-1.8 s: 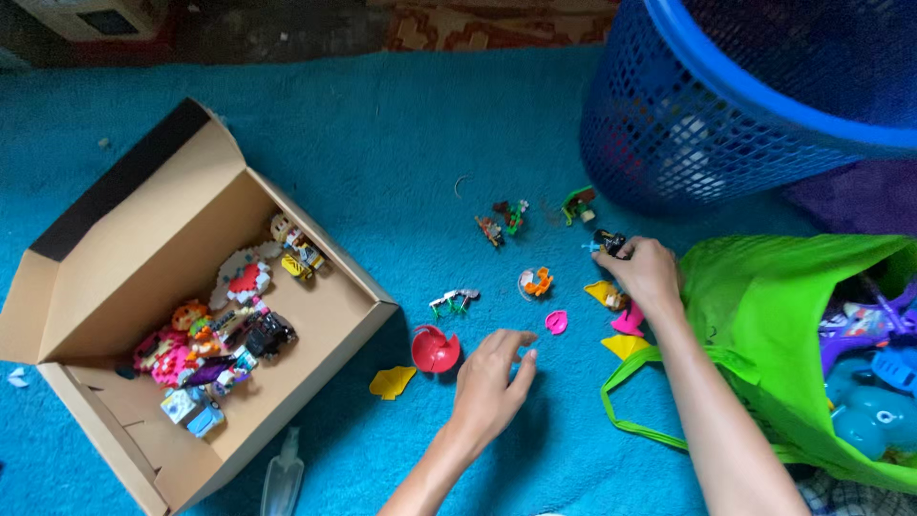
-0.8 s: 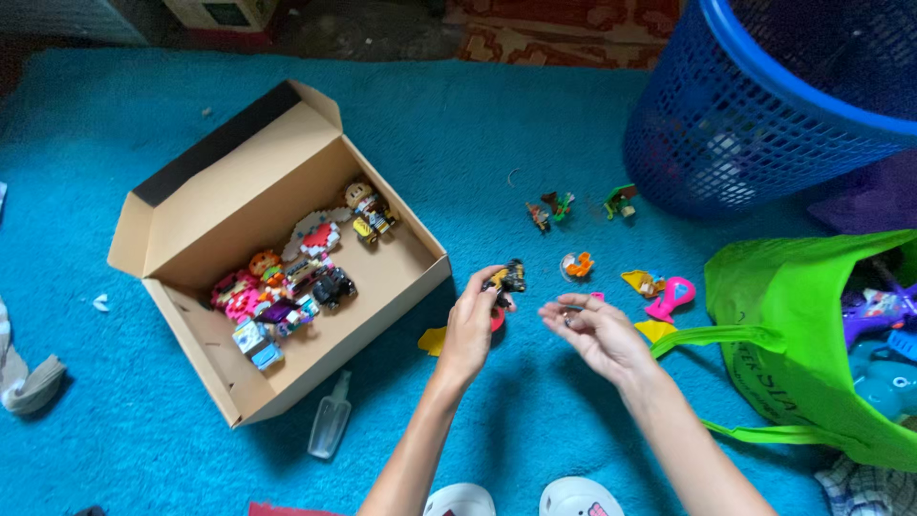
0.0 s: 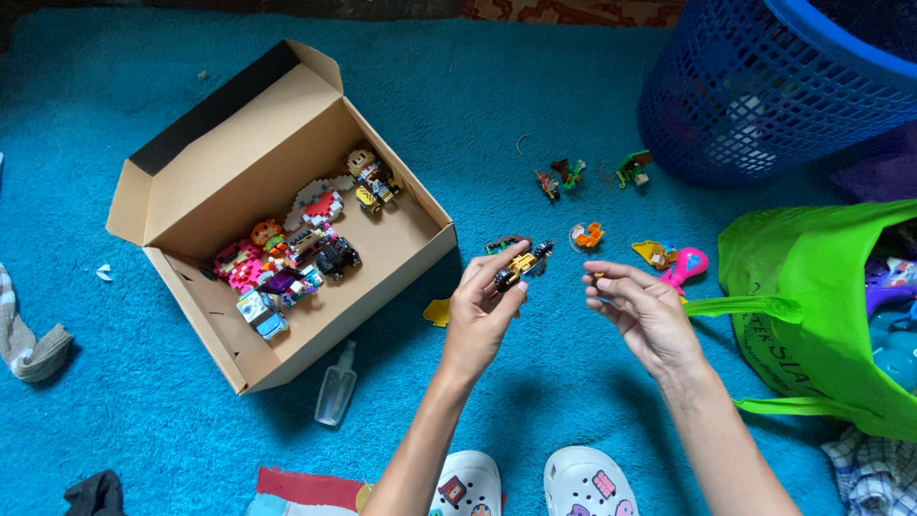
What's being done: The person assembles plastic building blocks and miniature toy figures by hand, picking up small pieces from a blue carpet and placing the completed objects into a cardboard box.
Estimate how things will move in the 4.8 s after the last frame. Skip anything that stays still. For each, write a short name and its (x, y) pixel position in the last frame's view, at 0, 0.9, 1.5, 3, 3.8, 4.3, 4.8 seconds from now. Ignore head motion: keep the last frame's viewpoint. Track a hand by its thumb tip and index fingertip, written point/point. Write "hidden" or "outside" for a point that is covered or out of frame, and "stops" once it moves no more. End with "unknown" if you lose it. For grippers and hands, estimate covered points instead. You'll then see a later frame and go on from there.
black and gold toy motorcycle: (523, 264) (530, 298) (527, 294) (368, 274) (497, 259) (499, 261) (489, 274)
tiny black and gold block piece: (596, 278) (579, 279) (583, 287) (440, 223) (383, 222) stops
minifigure with orange staff: (546, 183) (546, 183) (546, 183) (546, 183) (546, 183) (538, 177) (525, 212)
left hand: (525, 287)/(524, 244) (522, 292)/(547, 262) (499, 272)/(545, 256) (334, 265)/(357, 254) (480, 260)/(485, 248) (484, 261)/(492, 243) (497, 279)/(489, 265)
right hand: (605, 283)/(591, 264) (591, 291)/(586, 266) (599, 292)/(590, 274) (430, 225)/(427, 215) (604, 227)/(600, 226) (549, 180)/(536, 155) (529, 220)/(529, 205)

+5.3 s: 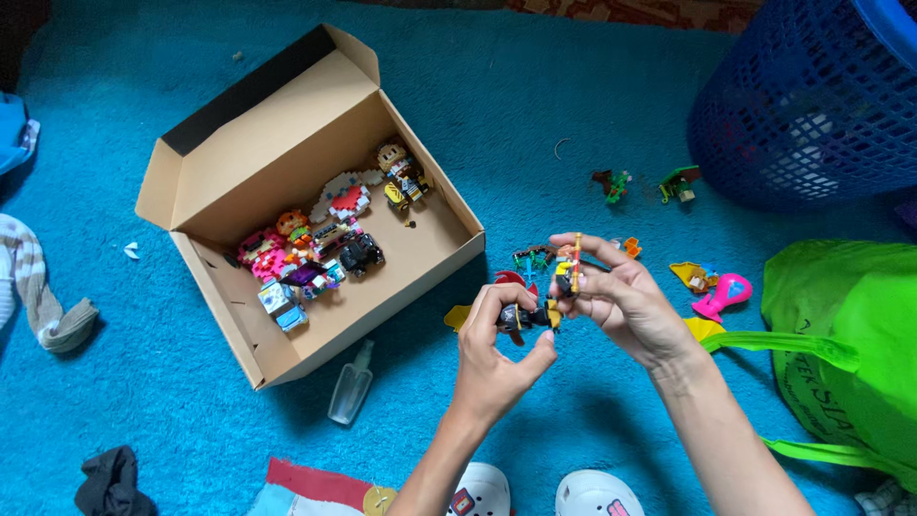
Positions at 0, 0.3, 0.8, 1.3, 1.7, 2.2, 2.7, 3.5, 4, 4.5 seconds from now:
black and gold toy motorcycle: (527, 317) (529, 310) (534, 319) (526, 317) (517, 315) (507, 314) (504, 312) (450, 264) (417, 214) (433, 209)
minifigure with orange staff: (567, 268) (575, 277) (576, 293) (566, 308) (550, 304) (531, 298) (530, 298) (471, 262) (428, 214) (439, 211)
left hand: (550, 336)/(529, 307) (540, 331)/(526, 295) (553, 337)/(536, 300) (544, 337)/(522, 313) (531, 335)/(511, 312) (514, 333)/(498, 306) (518, 334)/(503, 310) (441, 286)/(423, 243) (398, 210)/(397, 191) (411, 197)/(416, 190)
right hand: (578, 281)/(558, 240) (578, 303)/(577, 256) (570, 324)/(578, 277) (581, 326)/(568, 288) (564, 331)/(546, 295) (546, 326)/(544, 307) (549, 318)/(533, 285) (468, 299)/(467, 255) (415, 241)/(427, 208) (421, 229)/(431, 189)

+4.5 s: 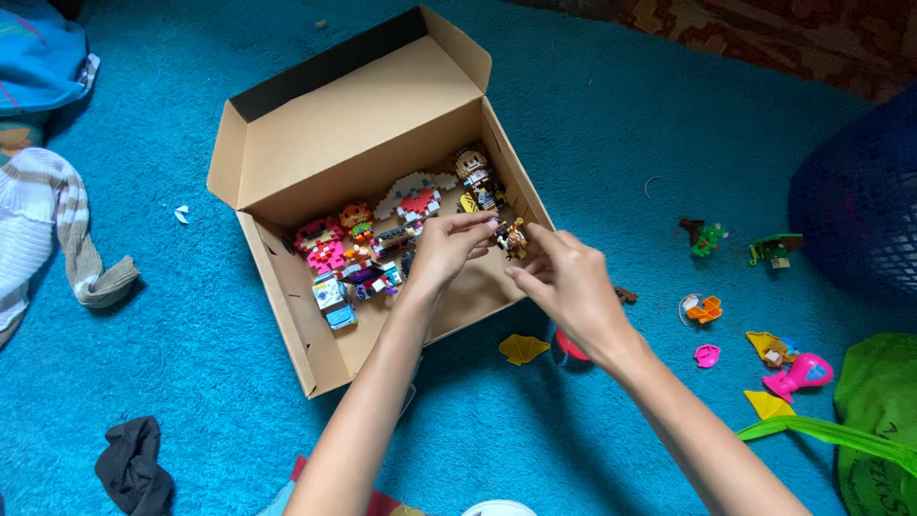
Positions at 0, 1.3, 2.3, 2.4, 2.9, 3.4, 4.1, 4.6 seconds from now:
black and gold toy motorcycle: (506, 235) (512, 234) (530, 254) stops
minifigure with orange staff: (514, 239) (520, 240) (544, 270) stops
red plastic shell: (570, 345) (570, 345) (717, 301) outside outside hidden hidden hidden
yellow plastic shard: (523, 348) (523, 348) (523, 348) (523, 348) (523, 348) (523, 348) (523, 348) (557, 357)
yellow triangular plastic shard: (768, 406) (768, 406) (768, 406) (768, 406) (768, 406) (768, 406) (768, 406) (748, 400)
left hand: (492, 223)/(495, 214) (510, 217)/(500, 204) (646, 322)/(650, 305) (697, 323)/(706, 305) outside (854, 364)/(852, 350) (532, 402)/(532, 329) (554, 374)/(543, 334)
right hand: (511, 270)/(528, 228) (603, 277)/(606, 239) (714, 352)/(723, 331) (886, 350)/(916, 330) outside outside (718, 435)/(770, 402) (734, 413)/(765, 396)

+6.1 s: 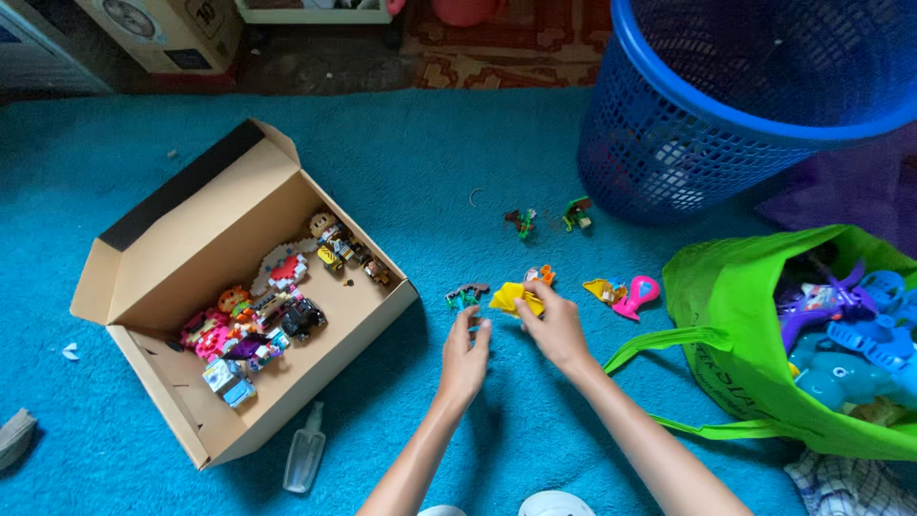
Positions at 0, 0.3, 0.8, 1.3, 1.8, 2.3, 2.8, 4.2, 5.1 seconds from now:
yellow plastic shard: (507, 297) (524, 293) (773, 82) hidden hidden hidden hidden hidden hidden
yellow triangular plastic shard: (527, 304) (546, 317) (757, 130) hidden hidden hidden hidden hidden hidden
yellow curved plastic shard: (598, 288) (598, 288) (598, 288) (598, 288) (598, 288) (598, 288) (584, 281) (777, 76) hidden
small pink plastic piece: (563, 307) (563, 307) (563, 307) (563, 307) (563, 307) (563, 307) (563, 307) (815, 45) hidden
left hand: (487, 323)/(478, 306) (506, 294)/(507, 289) (532, 269)/(539, 257) (530, 272)/(536, 262) (538, 288)/(543, 282) (531, 314)/(530, 306) (525, 312)/(530, 307) (651, 203)/(657, 194) (576, 259)/(582, 255)
right hand: (515, 303)/(520, 290) (534, 300)/(533, 303) (781, 111)/(773, 102) (773, 98)/(773, 86) (671, 236)/(657, 236) (620, 277)/(623, 258) (591, 277)/(587, 274) (785, 48)/(806, 34) (672, 235)/(666, 231)

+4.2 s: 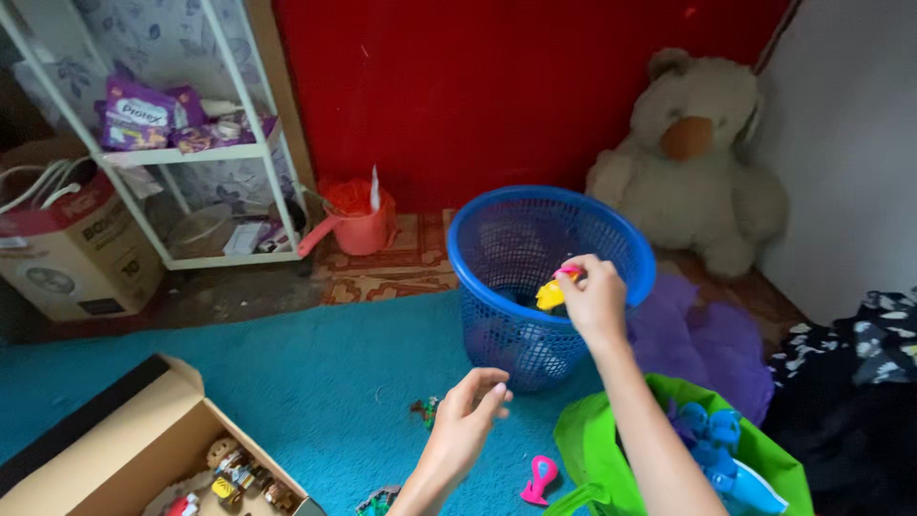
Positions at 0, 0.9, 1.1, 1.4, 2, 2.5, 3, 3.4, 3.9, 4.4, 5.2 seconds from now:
pink toy with loop handle: (539, 480) (539, 480) (539, 480) (539, 480) (458, 487) (412, 481) (417, 477) (429, 481) (572, 444) (781, 492) outside
left hand: (501, 389)/(508, 379) (464, 444)/(472, 438) (433, 478)/(442, 501) outside/(369, 498) (446, 505)/(446, 498) (420, 480)/(442, 474) (423, 464)/(440, 456) (437, 471)/(450, 453) (576, 507)/(568, 445) outside/(689, 514) (534, 503)/(529, 471)
right hand: (558, 271)/(567, 261) (532, 408)/(528, 405) (585, 431)/(578, 411) (561, 460)/(551, 426) (477, 478)/(484, 487) outside/(422, 504) outside/(434, 482) outside/(435, 465) (583, 460)/(580, 425) (786, 500)/(791, 476) (566, 446)/(563, 439)

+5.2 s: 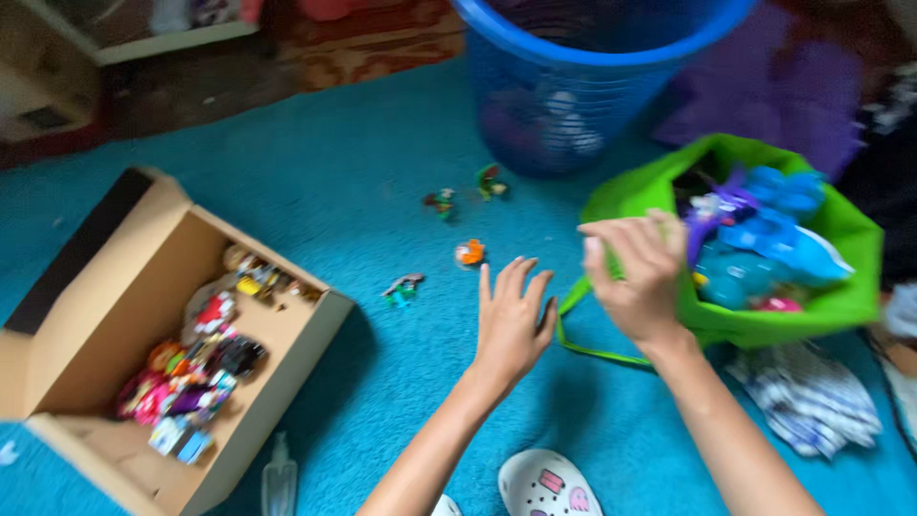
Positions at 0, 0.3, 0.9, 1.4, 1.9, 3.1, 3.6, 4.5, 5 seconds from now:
brown block strip with green plants: (404, 287) (404, 287) (404, 287) (404, 287) (399, 294) (202, 377) (229, 307) (216, 332) (175, 342)
left hand: (552, 302)/(548, 272) (465, 323)/(454, 300) (449, 328)/(443, 311) (438, 334)/(435, 321) (385, 325)/(360, 302) (200, 388)/(197, 377) (164, 398)/(154, 379) (172, 386)/(168, 366) (268, 348)/(276, 339)
right hand: (594, 244)/(591, 238) (500, 216)/(508, 177) (486, 200)/(480, 152) (466, 243)/(456, 224) (413, 298)/(411, 290) (241, 365)/(211, 353) (255, 317)/(256, 300) (242, 336)/(254, 318) (386, 186)/(390, 187)

